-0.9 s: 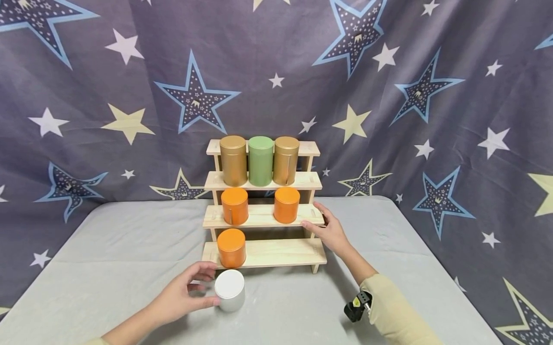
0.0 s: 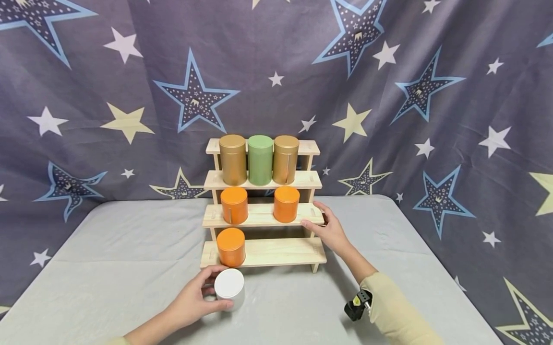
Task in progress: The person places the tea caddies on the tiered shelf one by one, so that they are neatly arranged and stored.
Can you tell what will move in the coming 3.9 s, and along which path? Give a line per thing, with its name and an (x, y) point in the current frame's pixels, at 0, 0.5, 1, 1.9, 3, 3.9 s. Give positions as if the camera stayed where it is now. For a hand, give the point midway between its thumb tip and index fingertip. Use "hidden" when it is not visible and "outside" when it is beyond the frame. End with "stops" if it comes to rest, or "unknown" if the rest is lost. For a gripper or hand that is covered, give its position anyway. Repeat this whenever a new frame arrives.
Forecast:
white round tea caddy: (230, 288) (234, 288) (249, 286) (283, 265) (287, 242) (287, 240)
left hand: (226, 285) (231, 283) (245, 281) (278, 259) (283, 237) (282, 234)

